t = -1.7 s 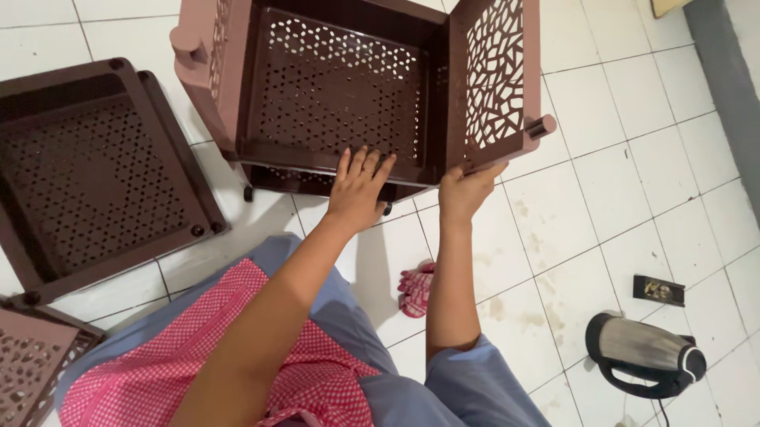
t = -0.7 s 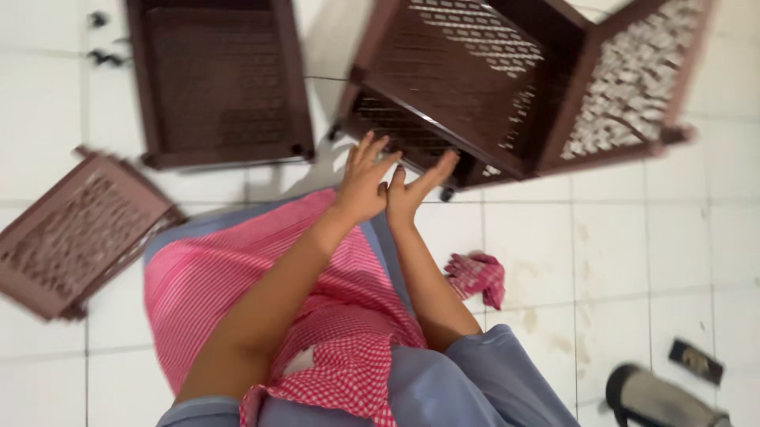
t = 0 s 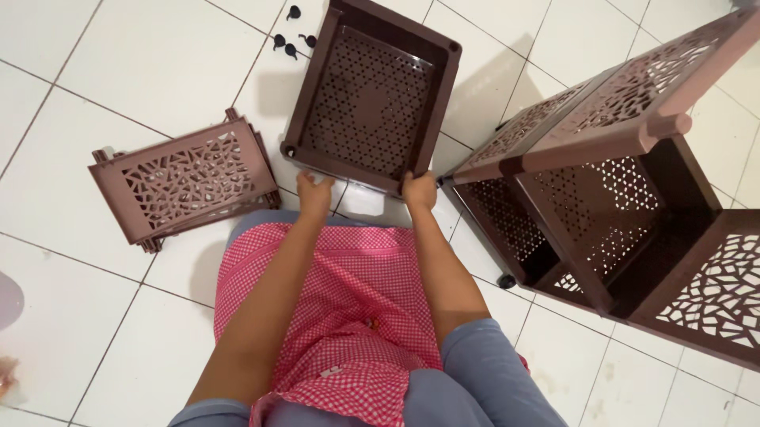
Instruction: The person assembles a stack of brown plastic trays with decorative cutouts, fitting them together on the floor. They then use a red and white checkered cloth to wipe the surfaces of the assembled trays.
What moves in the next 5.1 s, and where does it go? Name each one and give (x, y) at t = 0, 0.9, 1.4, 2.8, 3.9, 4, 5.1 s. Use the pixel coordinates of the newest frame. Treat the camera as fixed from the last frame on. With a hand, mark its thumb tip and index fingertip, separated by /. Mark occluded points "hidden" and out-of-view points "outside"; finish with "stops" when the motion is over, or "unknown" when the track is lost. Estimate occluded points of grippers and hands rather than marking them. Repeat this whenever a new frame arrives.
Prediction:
dark brown perforated tray: (370, 101) (300, 100) (430, 64) outside outside outside outside
left hand: (330, 175)/(305, 169) (255, 145)/(240, 132) (238, 127)/(173, 88) (694, 39)/(659, 44) (677, 40)/(651, 52) (677, 39)/(648, 55) (676, 36)/(652, 50)
right hand: (407, 169)/(421, 173) (415, 163)/(462, 144) (541, 185)/(606, 124) outside outside outside outside

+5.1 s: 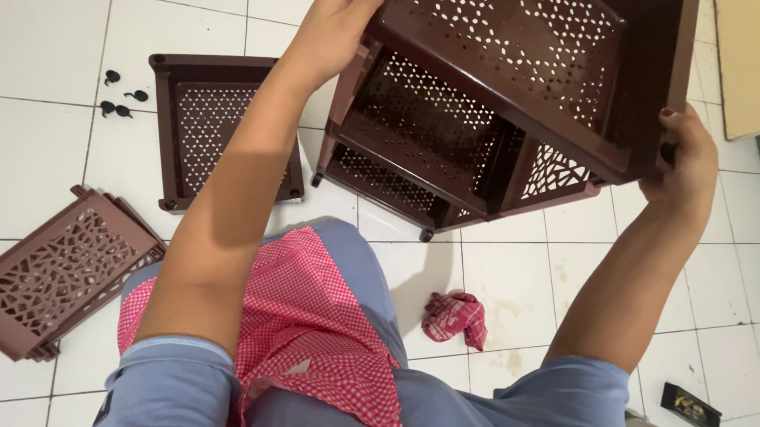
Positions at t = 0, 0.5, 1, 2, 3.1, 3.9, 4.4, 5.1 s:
dark brown perforated tray: (532, 50) (529, 47) (542, 41) (544, 50) (507, 72) (507, 81) (499, 69) (469, 64)
right hand: (672, 116)/(659, 90) (669, 117)/(655, 91) (679, 123)/(663, 97) (672, 128)/(661, 92) (645, 125)/(653, 82) (663, 149)/(658, 102) unknown

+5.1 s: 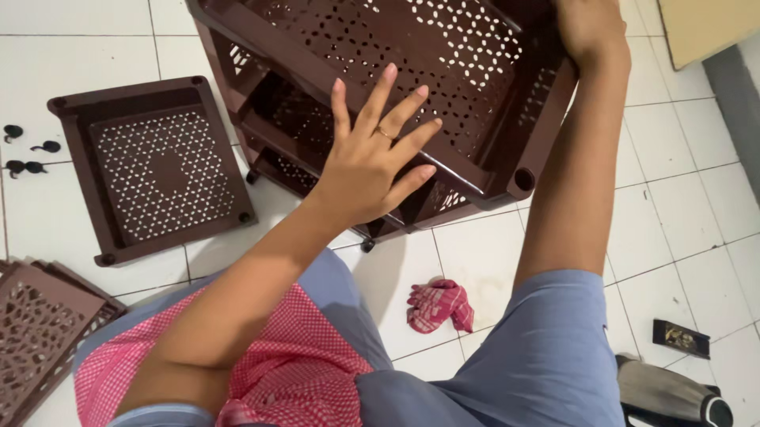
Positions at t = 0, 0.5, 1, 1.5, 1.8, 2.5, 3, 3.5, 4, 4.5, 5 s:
dark brown perforated tray: (398, 65) (421, 64) (424, 46) stops
mauve cutout side panel: (33, 338) (33, 338) (33, 338) (33, 338) (33, 338) (48, 325) outside (37, 296) (46, 173) (90, 191) (521, 151)
left hand: (433, 167)/(437, 126) (429, 156)/(440, 114) (277, 223)/(271, 220) (131, 293)/(120, 291) (85, 338)/(55, 359) (152, 330)/(142, 331) (68, 334)/(83, 329) outside (118, 275)/(113, 236) (161, 247)/(155, 203) (236, 51)/(174, 4)
right hand: outside (528, 110)/(562, 64) (278, 217)/(271, 194) (156, 278)/(142, 262) (125, 290)/(130, 273) (143, 265)/(153, 256) (113, 251)/(106, 236) (215, 147)/(201, 144) (202, 259)/(176, 232) (310, 202)/(295, 166) (556, 199)/(573, 136)

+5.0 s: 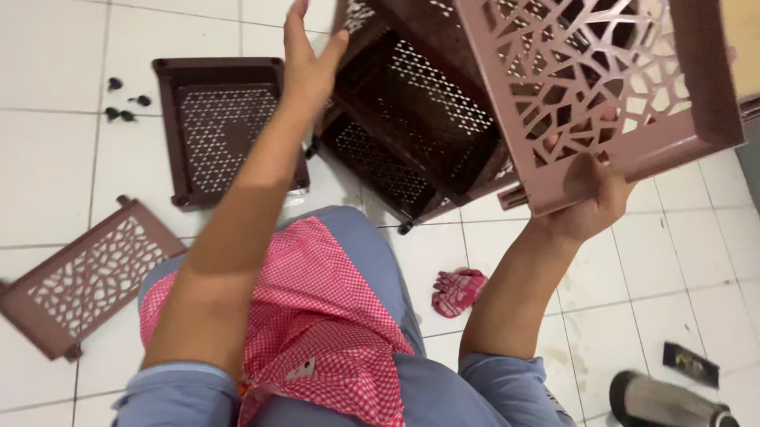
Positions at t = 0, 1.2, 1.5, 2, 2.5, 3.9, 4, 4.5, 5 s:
mauve cutout side panel: (594, 77) outside outside (743, 67) (731, 73) (735, 70) (726, 64) (708, 63) (711, 81)
left hand: (341, 36)/outside (584, 192)/(606, 134) (577, 189)/(594, 141) (589, 186)/(589, 140) (583, 188)/(592, 145) (597, 204)/(629, 139) (595, 201)/(625, 135) (562, 192)/(614, 122) (535, 187)/(576, 169)
right hand: (598, 161)/(613, 117) (704, 140)/outside (693, 141)/outside (675, 149)/outside (665, 160)/(741, 139) (716, 48)/(735, 7) (707, 56)/(723, 15) (676, 153)/(667, 112) (597, 165)/(621, 152)

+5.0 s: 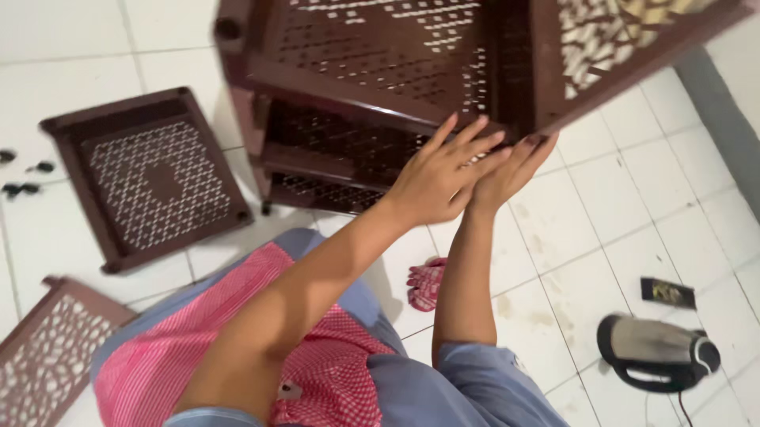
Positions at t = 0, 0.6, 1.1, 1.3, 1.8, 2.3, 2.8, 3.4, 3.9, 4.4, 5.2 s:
mauve cutout side panel: (50, 362) (50, 362) (86, 355) (92, 350) (8, 290) (29, 248) (37, 229) (132, 244) (222, 235) (318, 299) (374, 301)
red and white checkered cloth: (426, 285) (426, 285) (426, 285) (426, 285) (426, 285) (426, 285) (426, 285) (426, 285) (426, 285) (426, 285) (434, 300)
left hand: (471, 177)/(506, 152) (189, 265)/(196, 273) (114, 367)/(95, 378) (125, 357)/(121, 359) (70, 348)/(41, 363) (63, 348)/outside (75, 370)/(5, 344) (132, 368)/(77, 308) (198, 367)/(182, 295) (208, 330)/(229, 265) (232, 342)/(264, 279)
right hand: (529, 141)/(553, 120) (172, 257)/(160, 255) (151, 309)/(166, 293) (145, 294)/(154, 284) (157, 270)/(153, 255) (213, 253)/(214, 211) (236, 245)/(247, 179) (287, 291)/(291, 261) (363, 259)/(364, 244) (399, 240)/(401, 227) (434, 271)/(428, 271)

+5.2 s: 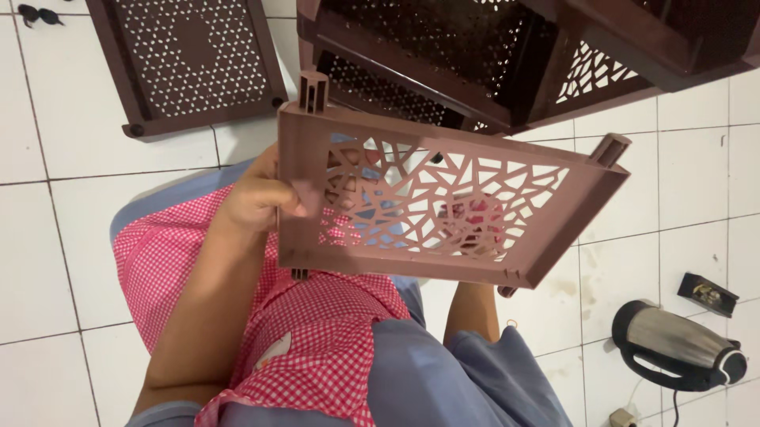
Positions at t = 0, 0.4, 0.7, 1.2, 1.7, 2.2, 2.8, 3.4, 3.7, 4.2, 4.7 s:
mauve cutout side panel: (439, 199) (394, 154) (422, 156) (394, 155) (366, 149) (371, 167) (362, 164) (354, 155) (350, 177) (347, 178) (367, 171)
red and white checkered cloth: (473, 223) (584, 224) (613, 207) (457, 136) (381, 147) (467, 168) (379, 176) (321, 203) (445, 192) (425, 166) (436, 153)
left hand: (294, 202)/(334, 143) (285, 200)/(315, 133) (285, 160)/(331, 120) (309, 232)/(340, 158) (309, 228)/(334, 153) (263, 223)/(289, 147) (293, 241)/(325, 165) (244, 207)/(274, 137) (214, 223)/(244, 136) (258, 212)/(289, 151) (296, 223)/(319, 156)
right hand: (490, 191)/(480, 190) (592, 209)/(572, 192) (682, 222)/(674, 166) (445, 131)/(482, 101) (366, 159)/(373, 126) (477, 168)/(490, 105) (367, 158)/(370, 122) (367, 198)/(329, 189) (492, 192)/(459, 105) (461, 167)/(479, 78) (429, 166)/(476, 106)

